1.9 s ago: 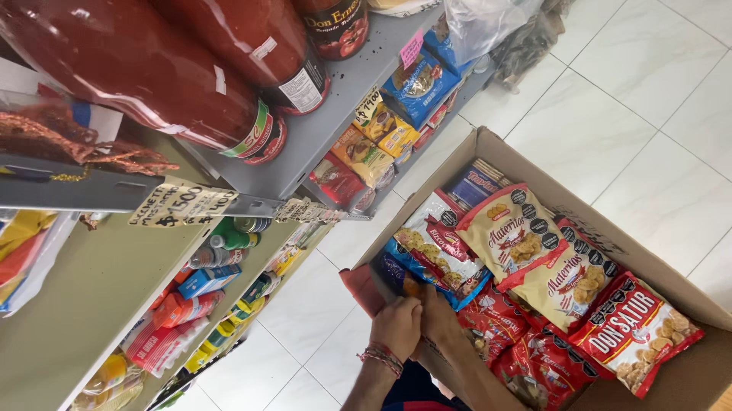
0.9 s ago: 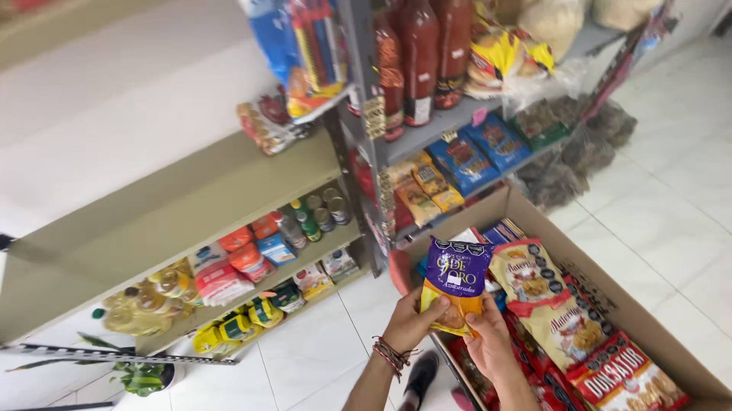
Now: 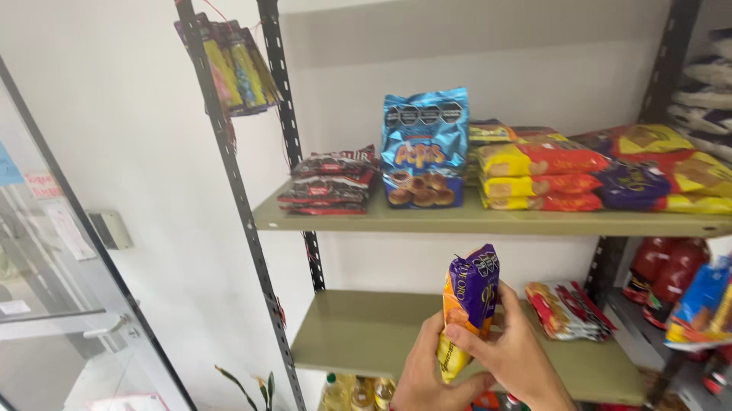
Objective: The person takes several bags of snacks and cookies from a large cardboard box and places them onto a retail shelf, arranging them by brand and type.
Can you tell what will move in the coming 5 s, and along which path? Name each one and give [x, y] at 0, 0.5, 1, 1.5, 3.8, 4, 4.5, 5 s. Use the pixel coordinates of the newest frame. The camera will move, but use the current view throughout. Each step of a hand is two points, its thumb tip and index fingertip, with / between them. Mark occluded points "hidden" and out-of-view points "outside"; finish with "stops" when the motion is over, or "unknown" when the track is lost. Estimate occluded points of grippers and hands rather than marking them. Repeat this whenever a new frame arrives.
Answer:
purple and yellow 9 de Oro cookie pack: [470, 308] [438, 241] [614, 122] [549, 125] hidden hidden hidden hidden
left hand: [487, 375]/[457, 312] [423, 265]/[412, 224] [520, 220]/[515, 210] [522, 200]/[509, 177] outside outside outside outside
right hand: [449, 327]/[466, 288] [415, 238]/[449, 209] [575, 100]/[616, 95] [516, 110]/[549, 117] outside outside outside outside

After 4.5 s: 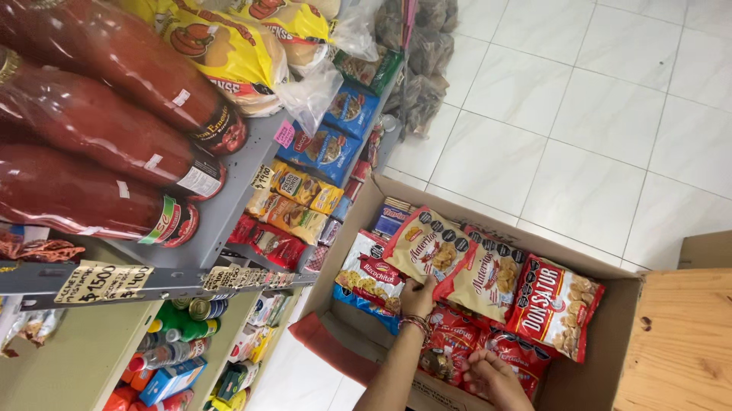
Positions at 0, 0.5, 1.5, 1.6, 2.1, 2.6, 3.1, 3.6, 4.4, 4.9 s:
white and red Bizcochitos bag: [374, 272] [374, 272] [404, 272] [419, 276] [488, 310] [430, 376] outside [85, 390] [77, 342] [83, 337]
cream and red Materitos bag: [428, 247] [464, 310] [479, 342] [481, 340] [471, 341] stops
left hand: [430, 272]/[425, 288] [451, 343]/[447, 326] [407, 284]/[377, 281] [421, 290]/[406, 280] [477, 335]/[475, 332] outside outside outside outside/[82, 408] [5, 337]/outside
right hand: [470, 355]/[468, 359] [477, 312]/[470, 314] [520, 350]/[538, 368] [517, 342]/[536, 351] [501, 346]/[488, 335] [455, 401]/[451, 363] outside outside/[88, 348] [78, 371]/[81, 326] [72, 401]/[66, 344]

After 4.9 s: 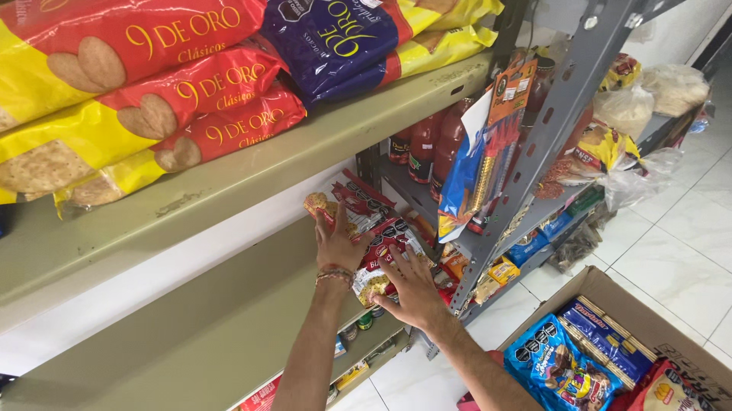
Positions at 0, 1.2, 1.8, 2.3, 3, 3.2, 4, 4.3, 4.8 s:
red and white Don Satur bag: outside outside outside outside outside outside outside outside [559, 372]
left hand: [372, 232]/[342, 203] [454, 347]/[450, 332] outside outside outside outside outside outside [590, 374]/[549, 365]
right hand: [372, 296]/[381, 258] [454, 359]/[449, 342] outside outside outside outside outside outside outside

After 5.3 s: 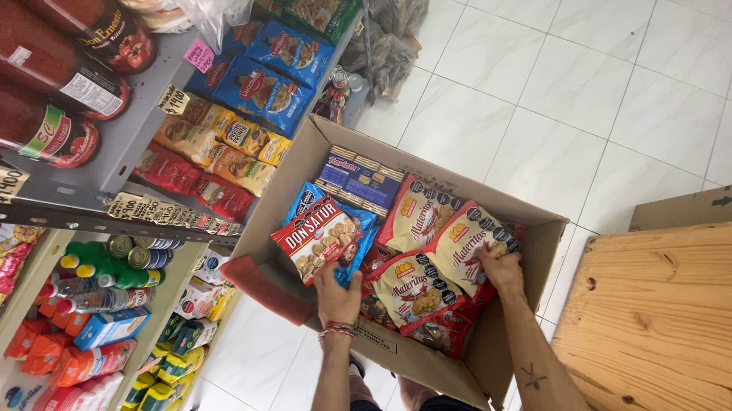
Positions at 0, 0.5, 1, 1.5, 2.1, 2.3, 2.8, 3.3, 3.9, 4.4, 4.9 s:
cream and red Materitos bag: [471, 247] [415, 280] [406, 288] [412, 290] [261, 318] [150, 396] outside outside outside outside outside
left hand: [355, 269]/[333, 260] [417, 286]/[409, 288] [410, 298]/[385, 299] [405, 303]/[392, 288] [199, 375]/[199, 332] outside outside outside outside outside outside
right hand: [477, 247]/[512, 255] [429, 292]/[428, 301] [413, 291]/[447, 276] [418, 304]/[419, 279] [284, 302]/[289, 294] [149, 391]/[172, 359] outside outside outside outside outside

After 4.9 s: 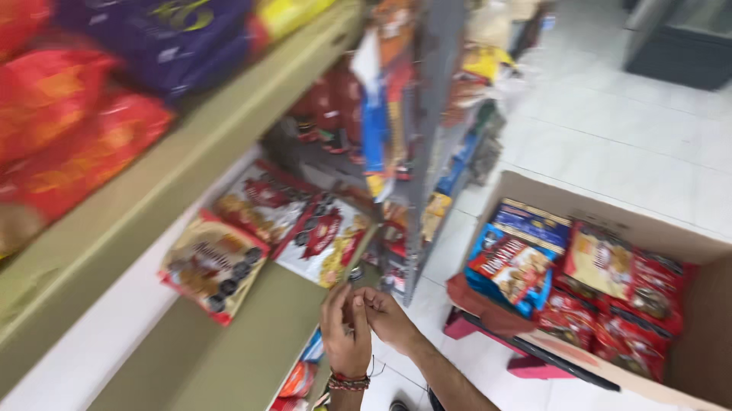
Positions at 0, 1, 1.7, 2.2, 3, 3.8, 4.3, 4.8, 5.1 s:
cream and red Materitos bag: [599, 260] [595, 252] [612, 276] [556, 293] [369, 344] [277, 314] [276, 309] [281, 311] [277, 297]
left hand: [357, 299]/[348, 282] [614, 295]/[613, 294] [602, 276]/[592, 283] [570, 266]/[558, 260] outside/[349, 393] [262, 354]/[247, 336] [265, 360]/[237, 342] [268, 356]/[252, 343] [294, 372]/[279, 360]
right hand: [353, 298]/[347, 302] [616, 264]/[603, 275] [634, 282]/[626, 279] [629, 284]/[581, 294] [391, 322]/[373, 327] [289, 297]/[297, 288] [283, 288]/[293, 263] [289, 302]/[286, 277] [328, 332]/[318, 304]

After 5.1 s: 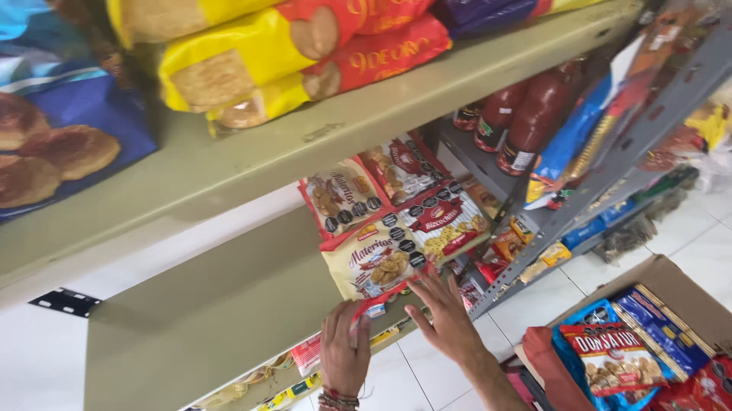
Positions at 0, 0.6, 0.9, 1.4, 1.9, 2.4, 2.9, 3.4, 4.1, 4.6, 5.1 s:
red and white Don Satur bag: [613, 357] [613, 357] [613, 357] [607, 352] [640, 375] [665, 393] [534, 347] [382, 275] [370, 260] [379, 260] hidden
left hand: [367, 319]/[361, 303] outside outside outside outside [689, 401]/[667, 386] [524, 358]/[514, 339] [376, 282]/[362, 279] [376, 291]/[341, 257] [541, 406]/[549, 390] outside
right hand: [409, 306]/[409, 278] outside outside [657, 360]/[649, 372] [678, 396]/[687, 399] outside/[697, 402] [564, 354]/[549, 330] [411, 264]/[411, 246] [380, 259]/[387, 226] [555, 400]/[530, 399] outside

